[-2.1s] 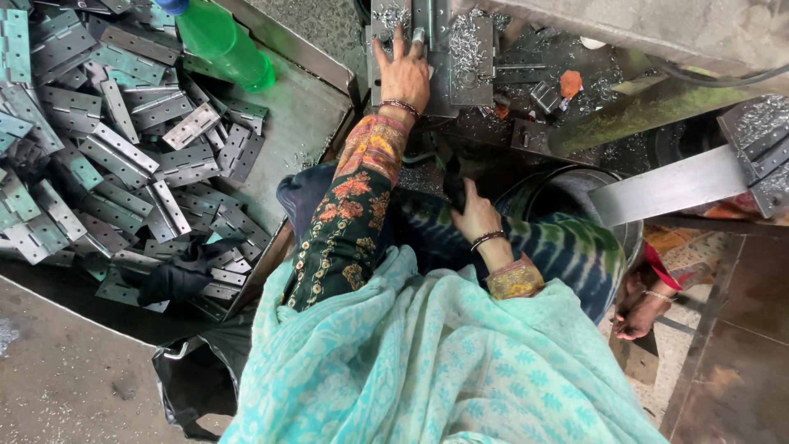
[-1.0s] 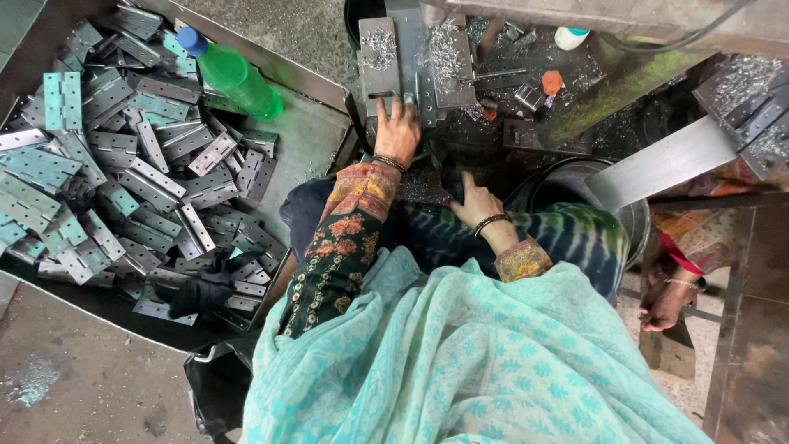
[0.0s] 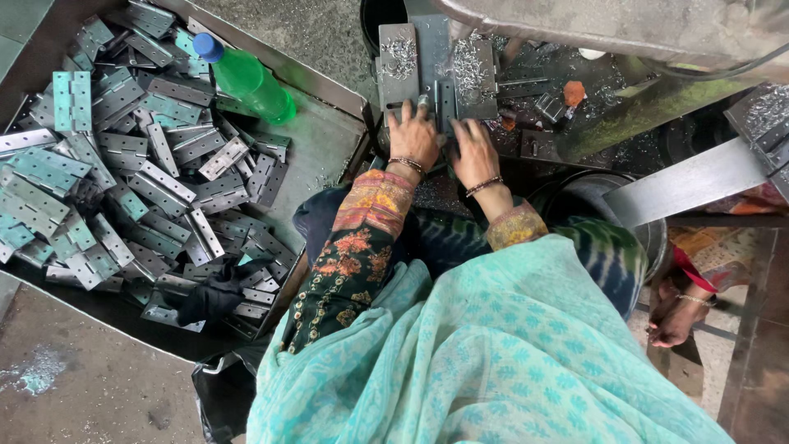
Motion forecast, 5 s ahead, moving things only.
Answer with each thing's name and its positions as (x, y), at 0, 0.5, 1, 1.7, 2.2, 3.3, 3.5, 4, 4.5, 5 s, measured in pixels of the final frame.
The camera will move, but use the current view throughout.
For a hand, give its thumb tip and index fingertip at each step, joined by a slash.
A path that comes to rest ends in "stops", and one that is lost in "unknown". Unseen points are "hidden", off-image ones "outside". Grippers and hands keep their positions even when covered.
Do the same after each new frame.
steel butt hinge: (436, 105) (428, 86) (432, 70) (432, 54) (428, 40) (424, 48) stops
steel butt hinge: hidden hidden hidden hidden hidden hidden (227, 209) (321, 159) (434, 101) (427, 87)
left hand: (442, 136)/(431, 119) (435, 119)/(423, 112) (435, 102)/(425, 92) (430, 99)/(422, 88) (426, 99)/(424, 90) (256, 231)/(253, 220) (255, 218)/(256, 200) (376, 117)/(380, 97) (436, 145)/(436, 121) (432, 122)/(426, 116)
right hand: (457, 152)/(453, 117) (451, 225)/(469, 195) (458, 226)/(474, 192) (454, 225)/(473, 195) (455, 225)/(475, 195) (452, 214)/(464, 183) (452, 214)/(464, 183) (451, 219)/(467, 185) (458, 222)/(474, 186) (457, 223)/(476, 190)

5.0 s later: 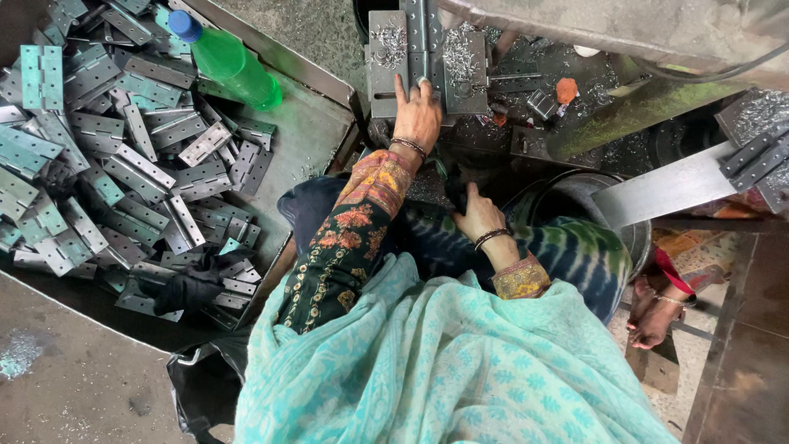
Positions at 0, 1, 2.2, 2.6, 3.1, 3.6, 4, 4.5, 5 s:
steel butt hinge: (427, 74) (432, 51) (427, 38) (423, 48) (423, 97) (462, 108) (433, 93) (428, 80) (429, 77)
left hand: (430, 111)/(425, 105) (428, 103)/(424, 93) (425, 84)/(422, 72) (424, 98)/(416, 87) (418, 135)/(419, 118) (433, 100)/(439, 88) (429, 123)/(424, 96) (431, 109)/(423, 105) (428, 106)/(423, 107)
right hand: (453, 216)/(473, 183) (449, 217)/(467, 191) (447, 218)/(468, 191) (455, 214)/(471, 181) (453, 210)/(470, 176) (469, 124)/(478, 104) (454, 136)/(442, 101) (458, 213)/(471, 175) (453, 219)/(470, 186)

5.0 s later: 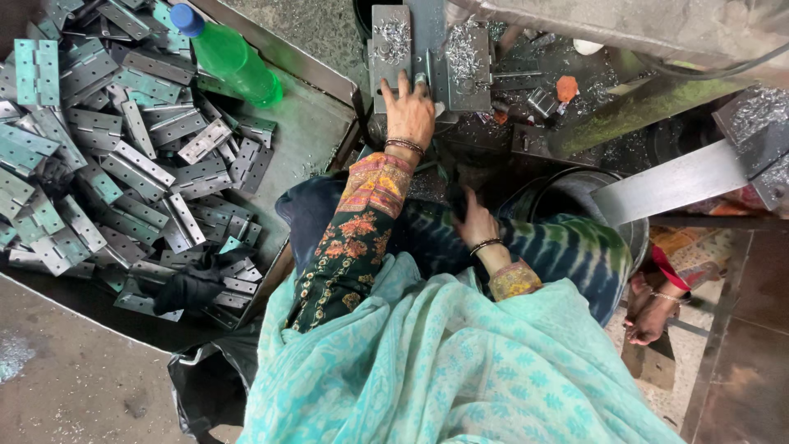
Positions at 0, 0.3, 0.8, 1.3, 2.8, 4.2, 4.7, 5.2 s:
steel butt hinge: (429, 74) (427, 74) (430, 65) (429, 54) (423, 28) stops
steel butt hinge: hidden hidden hidden hidden hidden (334, 89) (422, 86) (425, 85)
bent metal lever with black grip: (456, 200) (457, 194) (459, 191) (455, 198) (453, 187) (453, 187) (451, 187) (454, 174)
left hand: (428, 104)/(422, 104) (429, 102)/(421, 102) (422, 102)/(419, 91) (423, 90)/(419, 81) (371, 103)/(367, 83) (336, 104)/(326, 86) (426, 125)/(422, 102) (423, 124)/(427, 100)
right hand: (451, 216)/(468, 183) (454, 211)/(470, 181) (456, 213)/(471, 177) (451, 214)/(468, 180) (450, 203)/(462, 172) (450, 205)/(466, 170) (450, 210)/(464, 171) (445, 175)/(463, 139)

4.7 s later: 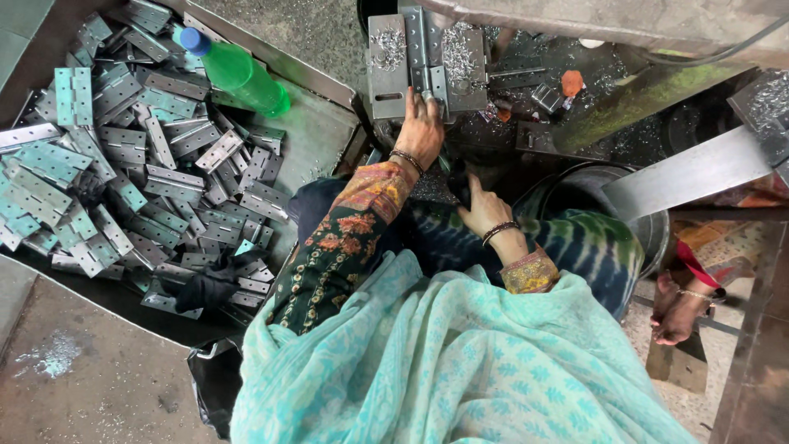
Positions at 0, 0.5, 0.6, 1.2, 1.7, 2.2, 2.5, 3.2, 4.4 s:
steel butt hinge: (429, 89) (432, 88) (431, 90) (430, 91) (432, 88) (433, 90) (437, 75) (435, 68) (435, 60)
left hand: (434, 127)/(430, 105) (431, 126)/(435, 102) (429, 129)/(434, 107) (427, 129)/(423, 110) (422, 128)/(423, 107) (424, 123)/(422, 112) (422, 112)/(425, 93) (423, 97)/(426, 81) (426, 96)/(427, 89)
right hand: (460, 211)/(474, 172) (452, 176)/(469, 139) (449, 162)/(460, 115) (441, 162)/(451, 103) (445, 165)/(455, 105) (439, 168)/(458, 109) (464, 213)/(484, 171) (462, 218)/(480, 182) (464, 214)/(480, 181)

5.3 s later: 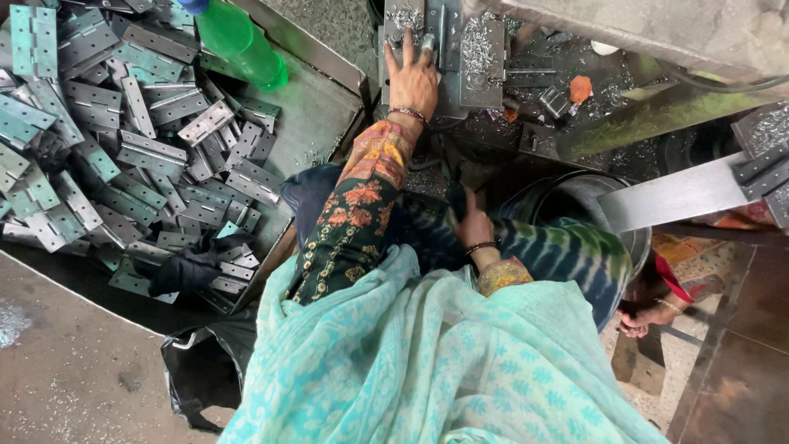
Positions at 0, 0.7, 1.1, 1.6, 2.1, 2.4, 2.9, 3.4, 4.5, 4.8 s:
steel butt hinge: (441, 37) (446, 15) (437, 60) (435, 93) (480, 83) (445, 92) (446, 73) (448, 65) (447, 36) (449, 26)
bent metal lever with black grip: (456, 199) (457, 198) (461, 183) (460, 184) (468, 184) (468, 186) (468, 189) (468, 193) (461, 201) (470, 193)
left hand: (437, 76)/(431, 69) (438, 70)/(435, 60) (433, 105)/(428, 93) (432, 119)/(433, 108) (449, 96)/(442, 79) (437, 105)/(429, 78) (447, 106)/(436, 102) (444, 101)/(438, 91) (443, 92)/(438, 81) (445, 83)/(439, 75)
right hand: (447, 213)/(466, 186) (448, 212)/(470, 187) (459, 205)/(477, 175) (452, 200)/(476, 172) (498, 107)/(513, 93) (462, 130)/(459, 112) (466, 215)/(484, 177) (467, 218)/(484, 180) (454, 216)/(473, 188) (468, 214)/(486, 180)

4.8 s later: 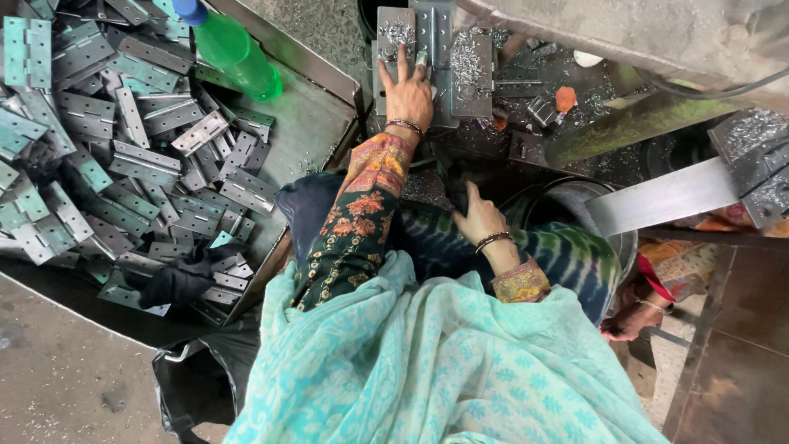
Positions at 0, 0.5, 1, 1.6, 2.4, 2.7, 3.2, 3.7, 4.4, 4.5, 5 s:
steel butt hinge: (249, 191) (249, 191) (220, 158) (248, 183) (431, 85) (427, 84) (422, 83) (424, 72) (423, 65) (425, 61) (429, 47)
bent metal lever with black grip: (457, 195) (452, 200) (447, 186) (450, 188) (449, 187) (449, 185) (446, 179) (447, 177) (442, 200) (447, 189) (447, 193)
left hand: (430, 89)/(424, 82) (430, 91)/(420, 74) (270, 172)/(266, 155) (255, 173)/(242, 163) (423, 125)/(428, 107) (429, 124)/(427, 110) (422, 125)/(423, 114) (427, 112)/(424, 100) (427, 108)/(427, 91) (423, 100)/(418, 87) (424, 92)/(419, 84)
right hand: (455, 215)/(472, 183) (446, 217)/(463, 186) (445, 203)/(459, 172) (445, 203)/(461, 170) (446, 208)/(464, 172) (447, 208)/(463, 172) (446, 202)/(462, 164) (446, 200)/(463, 163) (438, 215)/(455, 185) (445, 211)/(461, 174) (438, 212)/(456, 182)

